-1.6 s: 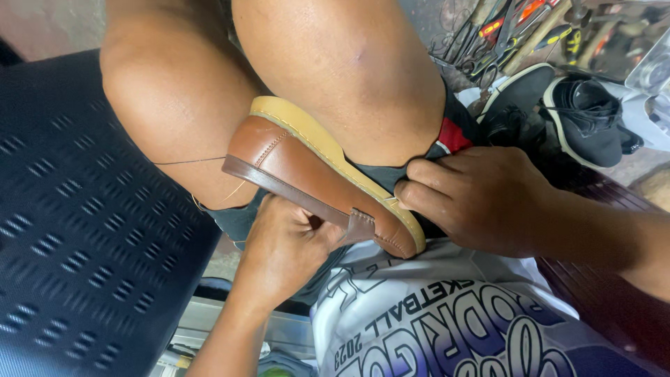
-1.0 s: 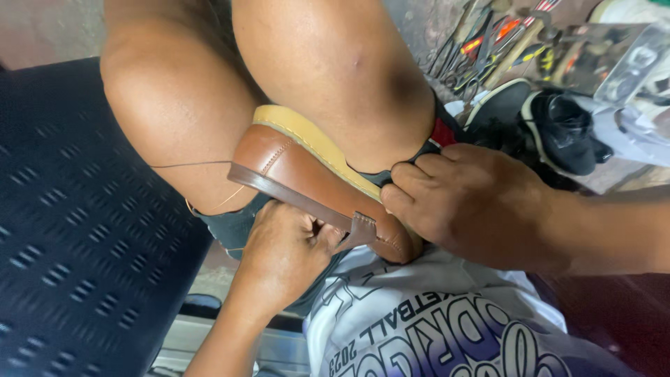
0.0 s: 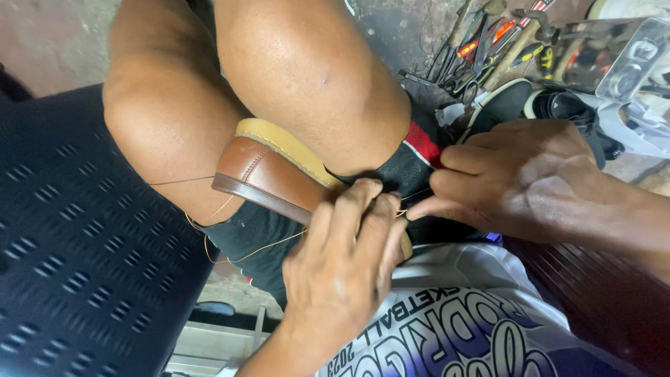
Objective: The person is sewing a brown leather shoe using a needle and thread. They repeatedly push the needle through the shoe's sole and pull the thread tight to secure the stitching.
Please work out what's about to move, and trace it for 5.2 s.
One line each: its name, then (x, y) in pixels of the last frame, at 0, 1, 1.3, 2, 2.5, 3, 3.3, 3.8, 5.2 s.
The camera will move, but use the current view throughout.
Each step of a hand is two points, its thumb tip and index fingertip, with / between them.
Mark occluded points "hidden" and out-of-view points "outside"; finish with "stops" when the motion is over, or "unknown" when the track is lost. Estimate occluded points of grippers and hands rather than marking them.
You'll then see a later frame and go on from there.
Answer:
sewing awl: (431, 188) (460, 210) (446, 213) (416, 218) (397, 222) (403, 214) (404, 212) (404, 215) (372, 191)
tan sewing thread: (402, 213) (399, 227) (379, 194) (386, 174) (314, 245) (237, 226) (235, 231) (213, 234) (205, 230)
left hand: (398, 225)/(388, 198) (390, 243)/(386, 167) (404, 257)/(357, 153) (349, 257)/(352, 208) (292, 258)/(263, 279) (138, 239)/(150, 291) (167, 240)/(168, 253) (326, 231)/(316, 224) (328, 215)/(320, 217)
right hand: (426, 222)/(468, 191) (424, 233)/(422, 223) (443, 167)/(444, 155) (418, 215)/(397, 188) (371, 264)/(364, 197) (370, 252)/(370, 202) (371, 256)/(366, 199) (396, 261)/(373, 177) (353, 204)/(369, 217)

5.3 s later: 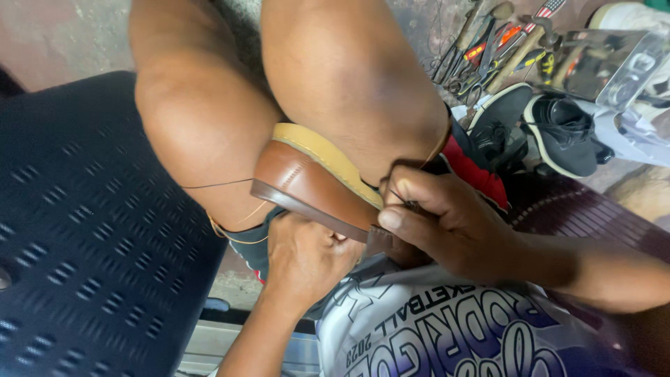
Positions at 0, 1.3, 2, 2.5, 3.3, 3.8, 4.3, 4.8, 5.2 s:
brown leather loafer: (331, 195) (347, 202) (345, 202) (342, 199) (332, 199) (345, 202) stops
sewing awl: (410, 204) (418, 217) (414, 207) (421, 196) hidden hidden hidden hidden hidden
tan sewing thread: (241, 240) (259, 240) (259, 240) (259, 240) (259, 240) (307, 232) (320, 271) (259, 236) (258, 234)
left hand: (362, 226)/(352, 230) (376, 233)/(375, 228) (382, 232)/(374, 231) (377, 230)/(368, 228) (361, 242)/(359, 239) (289, 272)/(278, 251) (278, 281)/(288, 287) (353, 229)/(348, 242) (362, 234)/(356, 239)
right hand: (387, 218)/(402, 228) (452, 227)/(424, 209) (454, 238)/(426, 212) (458, 223)/(422, 213) (401, 240)/(416, 223) (431, 220)/(430, 217) (421, 220)/(427, 215) (428, 221)/(436, 217) (436, 223)/(431, 212)

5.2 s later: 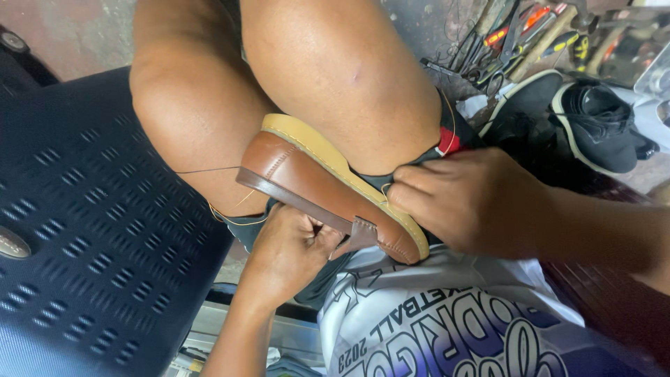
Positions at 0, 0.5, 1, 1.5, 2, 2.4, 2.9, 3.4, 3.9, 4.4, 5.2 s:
brown leather loafer: (330, 190) (326, 193) (328, 195) (324, 181) (318, 182) (320, 185) (317, 186) (317, 191) (324, 202) (321, 192) (328, 192)
sewing awl: hidden hidden hidden hidden (455, 214) (434, 222) (436, 219) (438, 216) (440, 214) (414, 213) (400, 212)
tan sewing thread: (241, 222) (237, 227) (410, 195) (419, 200) (405, 201) (278, 219) (384, 214) (387, 178) (286, 228) (270, 229) (225, 223)
left hand: (344, 223)/(339, 228) (338, 227)/(338, 221) (310, 235)/(297, 223) (394, 205)/(397, 192) (366, 229)/(367, 177) (378, 229)/(378, 161) (406, 251)/(365, 146) (407, 242)/(363, 134) (282, 239)/(274, 219) (208, 242)/(209, 280) (344, 232)/(326, 232)
right hand: (412, 211)/(406, 199) (405, 210)/(416, 194) (446, 199)/(486, 172) (425, 241)/(437, 199) (445, 228)/(442, 215) (433, 225)/(430, 214) (398, 208)/(398, 197) (474, 199)/(448, 165) (421, 240)/(396, 188) (377, 253)/(376, 199) (429, 261)/(399, 178)

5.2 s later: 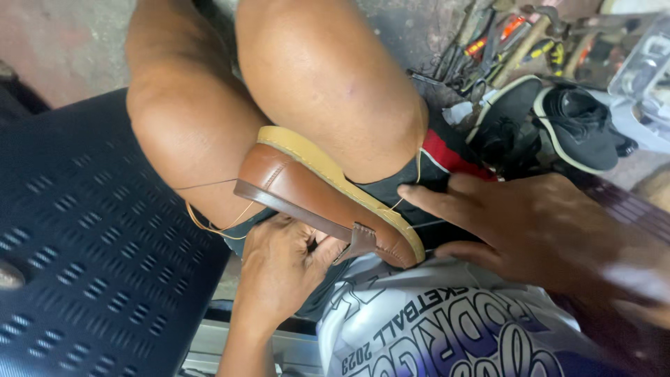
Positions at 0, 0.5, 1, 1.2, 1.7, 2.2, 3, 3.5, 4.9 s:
brown leather loafer: (327, 197) (319, 200) (324, 202) (325, 200) (324, 199) (326, 198) (320, 199) (321, 202) (313, 189)
tan sewing thread: (225, 232) (248, 264) (264, 271) (264, 271) (297, 241) (202, 239) (269, 251) (213, 243) (204, 219)
left hand: (344, 236)/(326, 237) (160, 259)/(163, 292) (176, 331)/(147, 287) (159, 314)/(141, 287) (277, 254)/(275, 247) (290, 250)/(296, 225) (220, 258)/(217, 248) (343, 232)/(334, 230) (346, 218)/(340, 213)
right hand: (430, 261)/(396, 180) (389, 269)/(378, 193) (388, 266)/(382, 194) (387, 267)/(379, 193) (392, 261)/(382, 197) (392, 256)/(378, 191) (389, 257)/(373, 191) (392, 257)/(376, 192) (374, 188)/(395, 209)

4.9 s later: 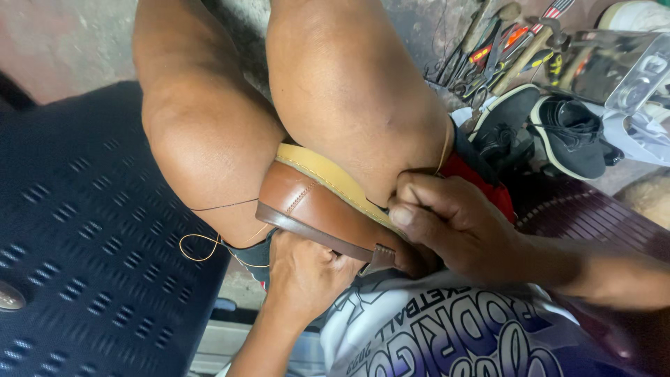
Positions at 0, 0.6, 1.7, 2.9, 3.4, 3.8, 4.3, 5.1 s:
brown leather loafer: (335, 212) (345, 219) (323, 231) (324, 222) (324, 219) (319, 216) (348, 248) (370, 220)
sewing awl: hidden hidden (396, 245) (386, 230) hidden hidden hidden (431, 212)
tan sewing thread: (225, 247) (219, 255) (221, 266) (221, 266) (221, 266) (221, 266) (267, 320) (237, 355)
left hand: (366, 240)/(360, 234) (373, 268)/(356, 243) (359, 263)/(353, 268) (356, 245)/(338, 270) (356, 245)/(354, 250) (353, 245)/(352, 250) (181, 344)/(171, 342) (316, 278)/(333, 285)
right hand: (401, 214)/(421, 235) (499, 198)/(460, 214) (432, 251)/(397, 233) (429, 242)/(402, 236) (408, 241)/(407, 239) (382, 256)/(394, 243) (406, 262)/(412, 260) (421, 227)/(410, 212)

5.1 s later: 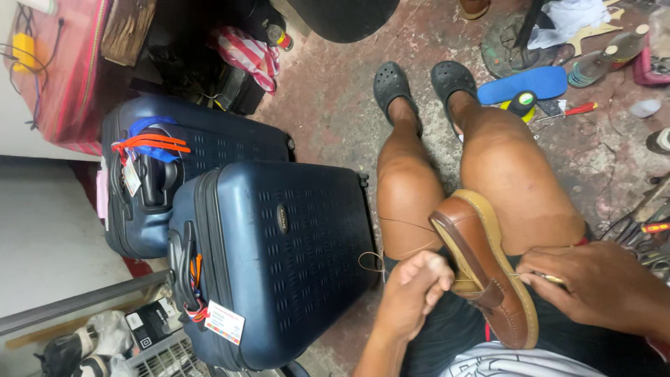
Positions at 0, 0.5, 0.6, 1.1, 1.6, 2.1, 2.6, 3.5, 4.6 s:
brown leather loafer: (487, 267) (491, 282) (487, 277) (470, 260) (458, 248) (453, 246) (457, 236) (467, 224) (462, 232)
sewing awl: (546, 278) hidden hidden hidden hidden hidden hidden (573, 285) hidden
tan sewing thread: (381, 266) (391, 269) (391, 265) (386, 247) (382, 235) (381, 230) (508, 241) (532, 252) (546, 228)
left hand: (439, 259)/(448, 274) (476, 295)/(471, 296) (476, 297)/(472, 297) (466, 285)/(456, 294) (458, 275)/(459, 274) (461, 269)/(459, 266) (436, 259)/(434, 253) (492, 258)/(495, 248) (525, 301)/(494, 211)
right hand: (534, 287)/(526, 273) (533, 302)/(529, 293) (530, 300)/(526, 289) (517, 279)/(522, 274) (523, 277)/(511, 267) (502, 271)/(537, 261) (530, 256)/(565, 256) (541, 298)/(564, 294) (643, 186)/(640, 172)

